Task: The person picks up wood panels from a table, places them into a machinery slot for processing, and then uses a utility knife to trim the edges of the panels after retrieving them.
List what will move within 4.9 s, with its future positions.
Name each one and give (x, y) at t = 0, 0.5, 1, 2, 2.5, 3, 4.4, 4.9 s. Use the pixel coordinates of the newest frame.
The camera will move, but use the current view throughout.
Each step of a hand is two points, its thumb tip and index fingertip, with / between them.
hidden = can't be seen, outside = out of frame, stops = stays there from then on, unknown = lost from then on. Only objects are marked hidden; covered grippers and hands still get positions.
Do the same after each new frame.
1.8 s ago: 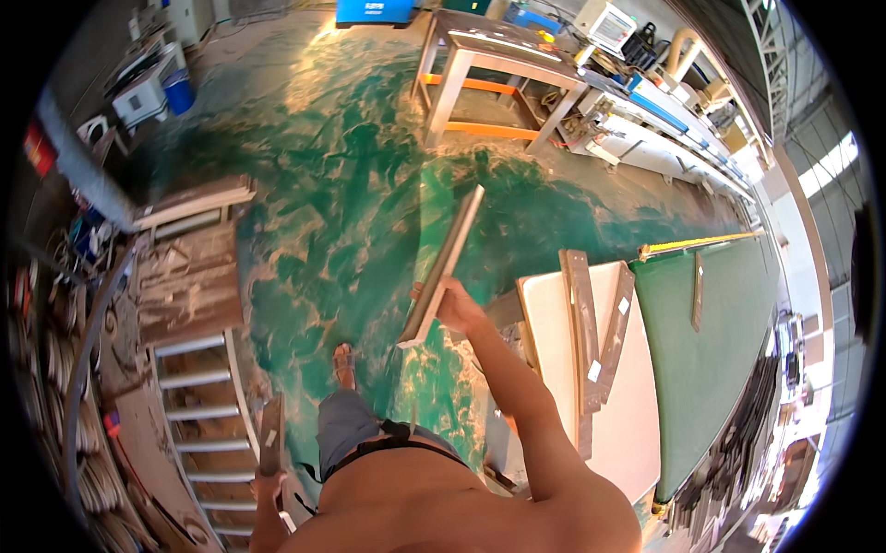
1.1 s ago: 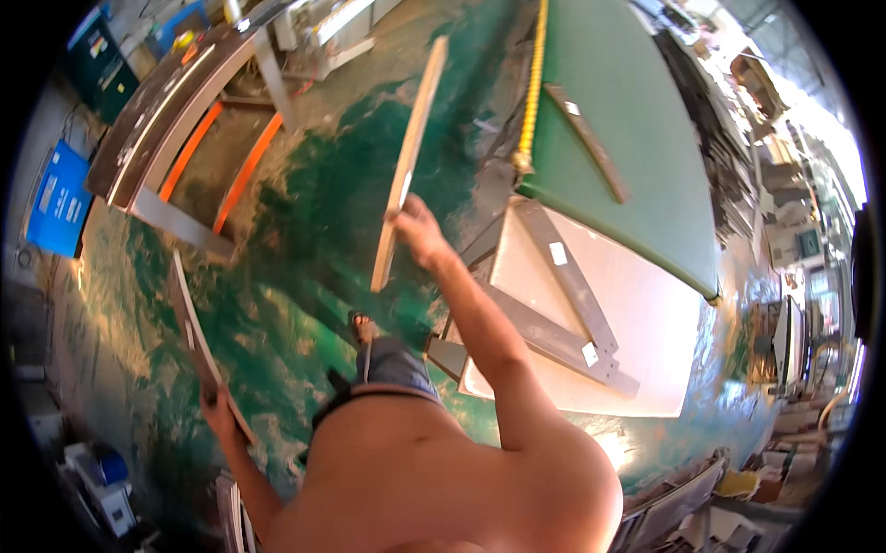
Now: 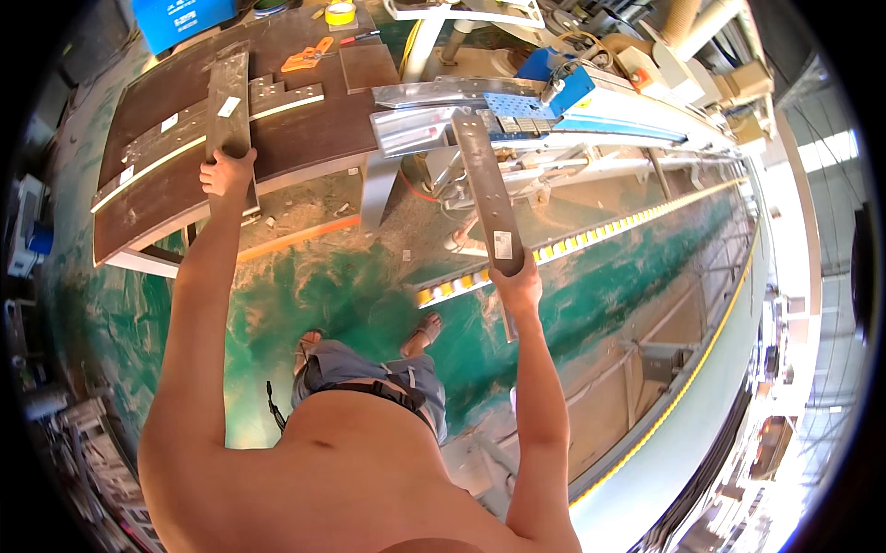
narrow brown wood panel: (494, 214) (465, 226) (462, 250) (505, 260) (688, 182) stops
wide brown wood panel: (230, 122) (234, 124) (234, 124) (234, 124) (234, 124) (243, 135) (514, 198) (529, 181)
left hand: (255, 153)/(220, 151) (473, 158)/(466, 173) (470, 159)/(469, 172) (534, 155)/(531, 164) (558, 163)/(552, 158) (242, 219)/(248, 222) (465, 171)/(468, 180) (460, 165)/(457, 172)
right hand: (497, 271)/(524, 249) (512, 209)/(523, 196) (496, 161)/(484, 176) (554, 157)/(545, 173) (601, 157)/(597, 155) (523, 228)/(519, 232) (524, 213)/(520, 235) (514, 174)/(502, 191)

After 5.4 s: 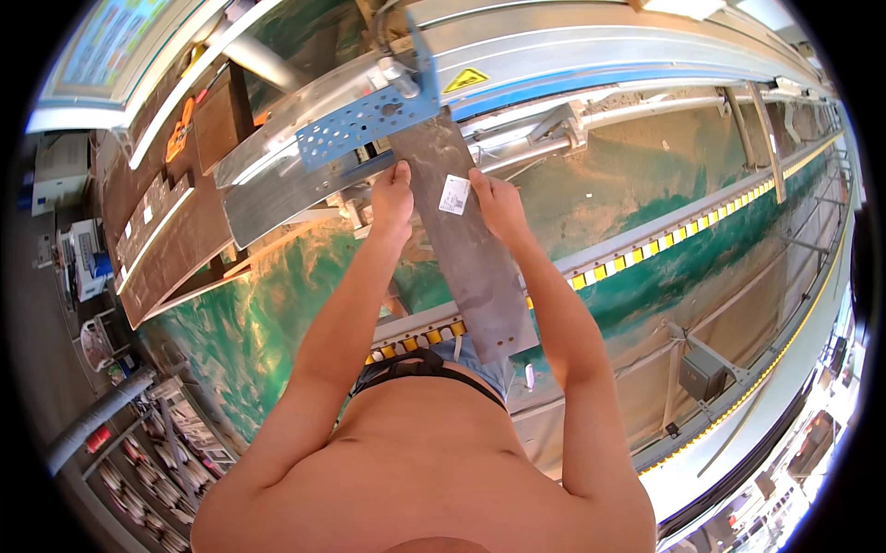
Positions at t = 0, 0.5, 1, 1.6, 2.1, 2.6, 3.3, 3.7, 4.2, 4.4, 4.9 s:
wide brown wood panel: (461, 232) (553, 221) (662, 335) (662, 335) (662, 335) hidden hidden hidden hidden hidden hidden
long brown panel with loose edge band: hidden hidden (606, 463) (606, 463) (606, 463) (532, 453) (424, 489) (356, 519) (384, 498) (380, 493) (354, 501)
long brown wood panel: hidden hidden (685, 441) (685, 441) (685, 441) (685, 441) (579, 453) (528, 490) (471, 518) (431, 524) (387, 540)
left hand: (406, 165)/(413, 166) (462, 130)/(470, 136) (516, 190)/(510, 200) (436, 405)/(435, 398) (389, 377)/(389, 368) (491, 453)/(499, 448) (581, 482)/(595, 488) (519, 507)/(529, 517) (441, 532)/(460, 538) (406, 535)/(429, 539) (375, 524)/(398, 532)
right hand: (478, 172)/(480, 194) (531, 143)/(531, 168) (604, 353)/(601, 352) (375, 465)/(373, 462) (395, 512)/(396, 509) (440, 520)/(446, 522) (388, 526)/(394, 538) (359, 523)/(344, 520) (373, 517)/(360, 527) (363, 513)/(351, 525) (336, 516)/(332, 525)

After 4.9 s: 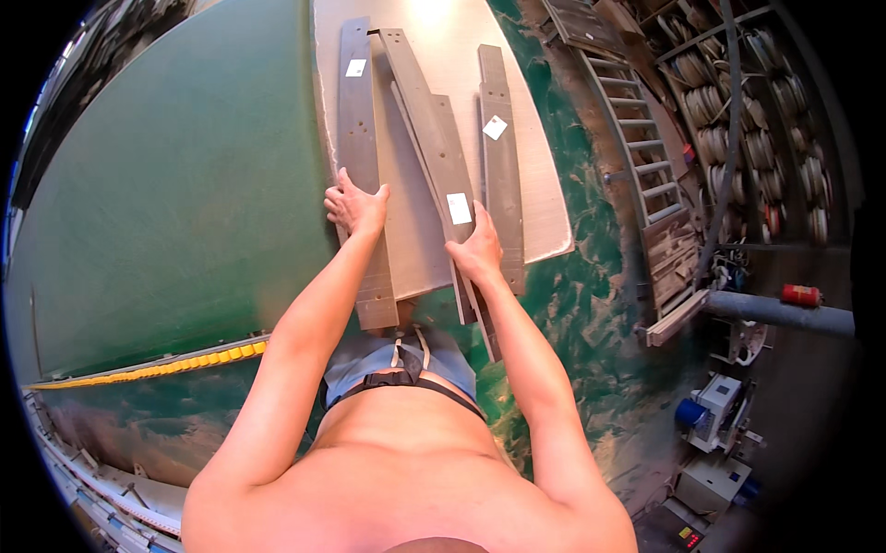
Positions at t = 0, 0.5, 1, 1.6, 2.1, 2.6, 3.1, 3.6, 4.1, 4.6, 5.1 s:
long brown panel with loose edge band: (448, 182) (495, 163) (520, 168) (529, 172) hidden hidden hidden hidden hidden (535, 190) (535, 190)
long brown wood panel: (360, 159) (359, 199) stops
pair of short brown wood panels: (440, 180) (498, 149) (465, 180) (425, 215) (355, 408) (475, 548) outside outside outside outside hidden
orange-handled scissors: hidden hidden hidden hidden outside outside outside outside outside (431, 502) (535, 328)
left hand: (386, 191)/(341, 171) (444, 190)/(416, 174) (474, 187)/(455, 193) (446, 242)/(391, 225) (364, 415)/(328, 414) (478, 550)/(477, 549) outside outside outside (445, 509)/(409, 497) (466, 349)/(457, 328)
right hand: (453, 245)/(482, 203) (485, 222)/(524, 192) (517, 216)/(538, 192) (514, 195)/(523, 178) (368, 418)/(344, 389) (473, 546)/(461, 543) (471, 526)/(467, 519) (464, 487)/(455, 479) (497, 429)/(495, 424) (444, 485)/(424, 466) (532, 333)/(525, 324)

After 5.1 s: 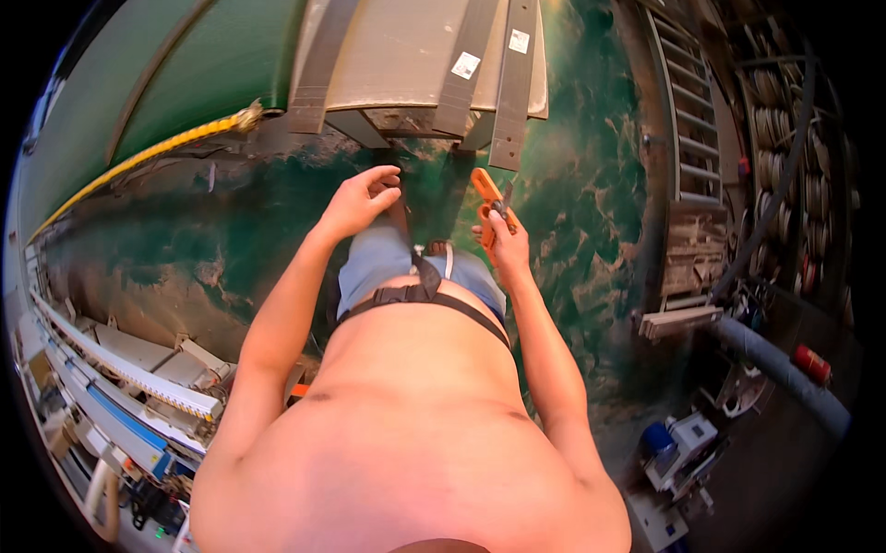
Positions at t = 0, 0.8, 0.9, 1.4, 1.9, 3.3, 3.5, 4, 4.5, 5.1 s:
long brown panel with loose edge band: (518, 48) (518, 48) (518, 48) (518, 48) (518, 48) (514, 90) (516, 90) (515, 95) (521, 103) (521, 122)
long brown wood panel: (156, 69) (156, 69) (247, 17) (320, 2) (357, 6) outside stops
orange-handled scissors: (493, 207) (499, 268) (498, 277) (486, 291) (495, 234) (487, 203) (486, 198) (486, 218) (499, 244) (495, 212)
left hand: (397, 194)/(398, 172) (295, 10)/outside (262, 20)/outside outside outside (524, 42)/(528, 26) (528, 44)/(532, 27) (536, 48)/(537, 29) (548, 58)/(549, 34) (558, 66)/(561, 49)
right hand: (490, 216)/(487, 207) (497, 280)/(499, 277) (495, 289)/(497, 287) (483, 303)/(484, 301) (489, 246)/(493, 241) (483, 211)/(489, 211) (481, 207)/(487, 207) (486, 232)/(489, 226) (497, 255)/(501, 248) (496, 224)/(503, 225)

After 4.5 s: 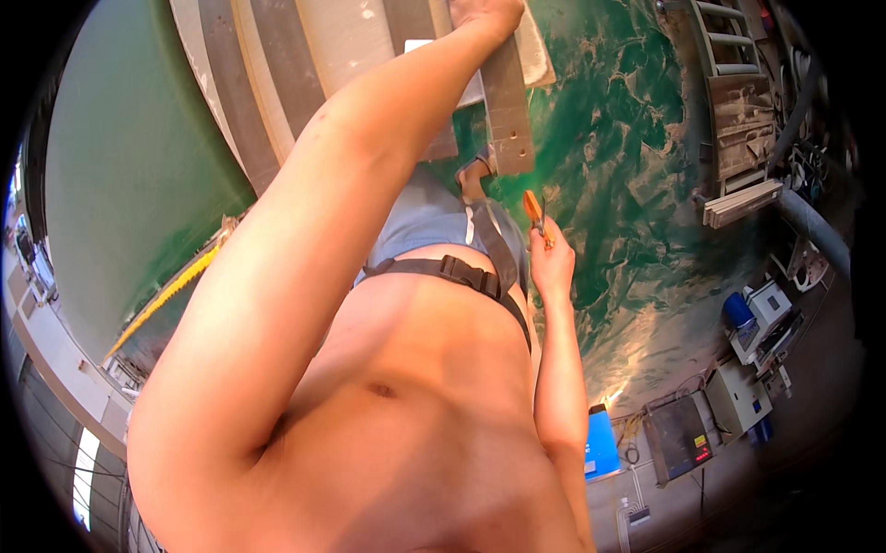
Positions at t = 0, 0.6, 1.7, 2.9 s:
long brown panel with loose edge band: (504, 69) (519, 91) (519, 101) (463, 51)
orange-handled scissors: (537, 218) (524, 200) (516, 207) (517, 235)
right hand: (538, 232)/(541, 218) (527, 215)/(535, 206) (519, 219)/(525, 215) (522, 248)/(524, 236)

